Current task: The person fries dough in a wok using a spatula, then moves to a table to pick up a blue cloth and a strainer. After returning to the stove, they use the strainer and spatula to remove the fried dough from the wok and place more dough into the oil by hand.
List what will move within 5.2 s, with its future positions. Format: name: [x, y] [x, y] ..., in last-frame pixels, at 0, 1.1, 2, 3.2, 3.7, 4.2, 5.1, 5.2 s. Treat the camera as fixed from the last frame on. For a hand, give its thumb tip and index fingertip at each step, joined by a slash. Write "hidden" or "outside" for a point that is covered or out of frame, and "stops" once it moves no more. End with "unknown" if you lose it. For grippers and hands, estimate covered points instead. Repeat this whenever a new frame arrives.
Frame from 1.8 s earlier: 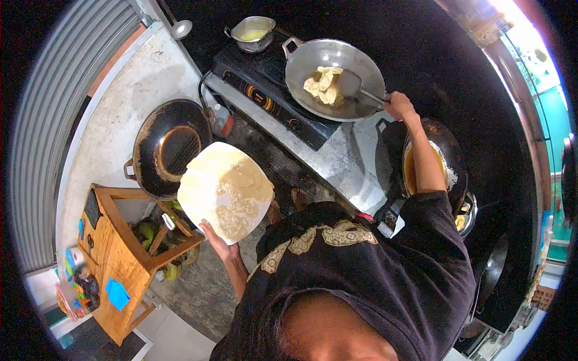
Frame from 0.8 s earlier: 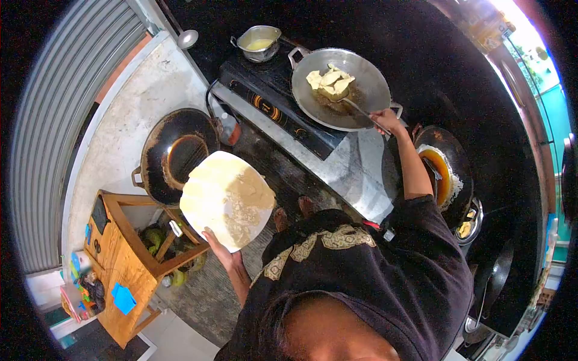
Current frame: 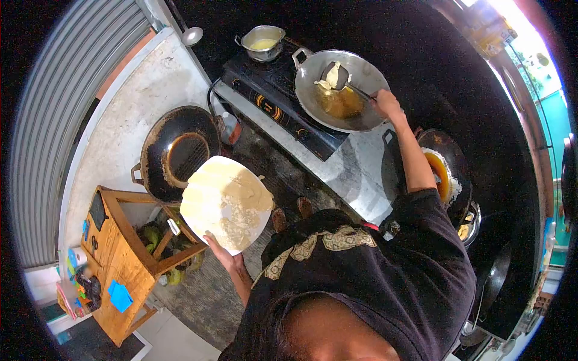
long-handled metal spatula: [353, 88] [366, 102] [383, 96] [361, 96] [363, 117] [357, 115] [347, 115] [348, 114]
bunch of pale dough pieces: [331, 78] [327, 96] [335, 94] [320, 97] [321, 95] [318, 93] [308, 89] [309, 88]
right hand: [375, 100]/[375, 96] [384, 117]/[388, 114] [399, 120]/[401, 116] [383, 123]/[383, 114] [385, 133]/[385, 130] [376, 128]/[374, 129] stops

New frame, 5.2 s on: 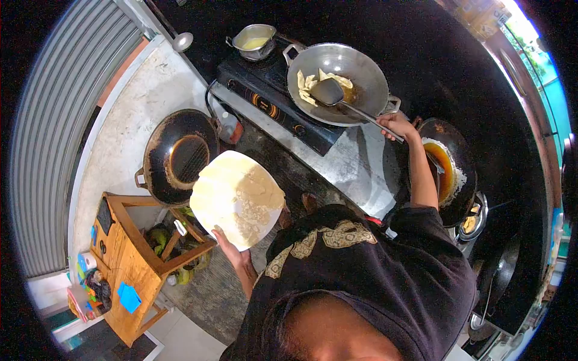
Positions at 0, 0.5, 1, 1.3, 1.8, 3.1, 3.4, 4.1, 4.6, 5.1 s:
long-handled metal spatula: [352, 109] [355, 83] [358, 85] [357, 74] [367, 88] [359, 87] [356, 88] [365, 86] [365, 83] [358, 88]
white square plate of raw dough: [237, 199] [236, 198] [236, 196] [236, 195] [235, 194] [233, 193] [232, 193] [231, 189] stops
bunch of pale dough pieces: [312, 86] [324, 90] [319, 90] [328, 90] [322, 93] [320, 91] [322, 91] [327, 85] stops
right hand: [379, 122]/[376, 122] [376, 108]/[377, 99] [393, 101]/[391, 92] [388, 95]/[388, 88] [406, 107]/[406, 101] [385, 109]/[387, 105] [382, 106]/[383, 101] [387, 109]/[390, 104] [388, 107]/[390, 102] [372, 108]/[376, 108]

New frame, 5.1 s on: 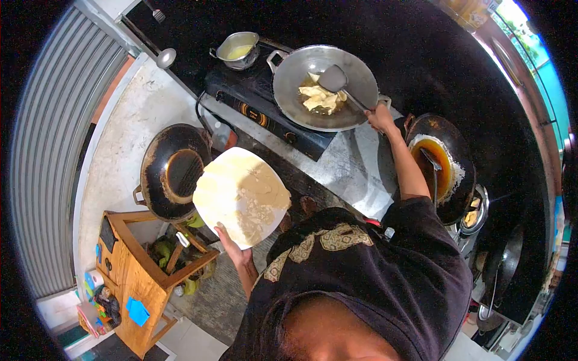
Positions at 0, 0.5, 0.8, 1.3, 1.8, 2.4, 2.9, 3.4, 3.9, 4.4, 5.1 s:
long-handled metal spatula: [351, 96] [346, 88] [350, 91] [351, 105] [353, 107] [369, 107] [364, 107] [352, 109] [341, 106] [347, 81] [336, 98]
white square plate of raw dough: [241, 198] [239, 196] [238, 196] [238, 193] [236, 194] [234, 194] [232, 197] [232, 197] [231, 198] [233, 198] [234, 208]
right hand: [367, 112]/[370, 112] [363, 101]/[366, 106] [370, 105]/[372, 106] [371, 122]/[372, 120] [372, 122]/[373, 122] [393, 119]/[395, 115] [387, 120]/[389, 118] [378, 122]/[378, 119] [366, 122]/[367, 120] [365, 106]/[364, 96] [353, 123]/[349, 108]

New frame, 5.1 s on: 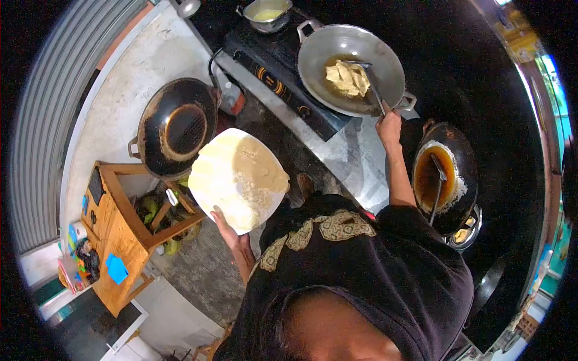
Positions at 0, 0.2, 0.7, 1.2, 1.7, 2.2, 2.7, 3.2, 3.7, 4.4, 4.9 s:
long-handled metal spatula: [372, 86] [365, 93] [359, 104] [359, 104] [359, 104] [359, 104] [359, 104] hidden hidden hidden hidden
white square plate of raw dough: [238, 180] [239, 184] [236, 199] [245, 235] [276, 208] [263, 189] [229, 188] [165, 183] [168, 192] stops
blue plastic cloth: [117, 268] [117, 268] [117, 268] [117, 268] [117, 268] [117, 268] [117, 268] [136, 239] [145, 235] [219, 349] [217, 347]
left hand: [212, 212]/[218, 202] [211, 213]/[217, 201] [212, 218]/[218, 213] [221, 261]/[229, 244] [256, 228]/[261, 228] [252, 226]/[253, 213] [210, 225]/[217, 210] [134, 245]/[128, 252] [142, 247]/[141, 245] outside [220, 360]/[219, 354]
right hand: [383, 117]/[383, 101] [375, 123]/[377, 105] [329, 126]/[328, 130] [342, 112]/[332, 118] [348, 132]/[346, 137] [326, 151]/[333, 153] [239, 149]/[233, 159] [169, 160]/[170, 164] [165, 147]/[175, 143] [214, 344]/[213, 343] [206, 350]/[208, 348]

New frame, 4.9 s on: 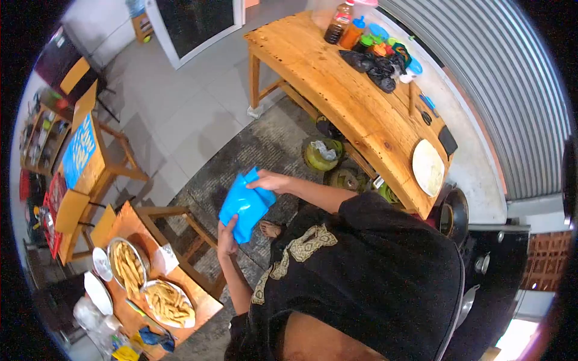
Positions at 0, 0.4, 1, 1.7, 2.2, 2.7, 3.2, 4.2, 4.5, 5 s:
blue plastic cloth: [247, 204] [344, 118] [371, 90] [370, 91] [360, 99] stops
wooden rolling pin: [411, 97] [411, 97] [419, 92] [383, 84] [376, 81] [376, 81] [376, 81] hidden hidden hidden
left hand: [236, 216]/[236, 208] [305, 177]/[307, 173] [360, 138]/[358, 140] [383, 114]/[373, 108] [343, 103]/[340, 89] [280, 59]/[295, 56] [275, 69]/[280, 72] [405, 242]/[406, 239] [458, 285]/[448, 304] [453, 304]/[452, 303]
right hand: [247, 188]/[244, 188] [352, 108]/[345, 107] [416, 101]/[423, 99] [393, 100]/[393, 91] [325, 82]/[304, 92] [284, 114]/[282, 106] [422, 192]/[416, 191] [454, 280]/[454, 264] [429, 299]/[437, 302] [467, 327]/[468, 312]

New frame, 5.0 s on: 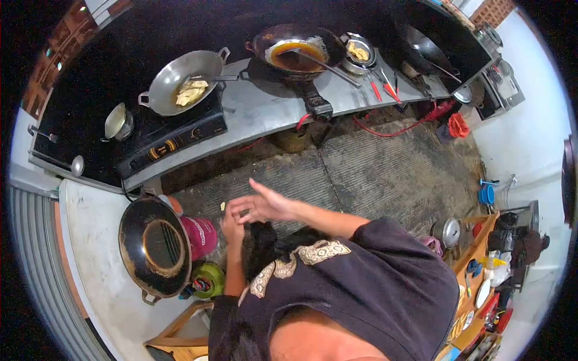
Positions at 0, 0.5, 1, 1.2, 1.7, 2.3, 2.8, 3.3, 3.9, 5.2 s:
long-handled metal spatula: [212, 79] [212, 79] [205, 60] [211, 58] [207, 70] [215, 71] [203, 84] [190, 78] [201, 68] [200, 67]
bunch of pale dough pieces: [191, 92] [191, 92] [191, 92] [191, 92] [191, 90] [185, 90] [179, 91] [175, 97] [178, 91] [187, 88]
left hand: [239, 211]/[235, 205] [219, 221]/[216, 221] [236, 220]/[235, 222] [225, 209]/[226, 208] [229, 214]/[228, 215] stops
right hand: [251, 181]/[233, 205] [232, 80]/[228, 63] [224, 57]/[224, 53] [228, 52]/[233, 51] [223, 63]/[226, 67] [225, 60]/[229, 64] [210, 73]/[214, 78] [209, 70]/[210, 66] [215, 65]/[217, 62] [213, 63]/[217, 59]

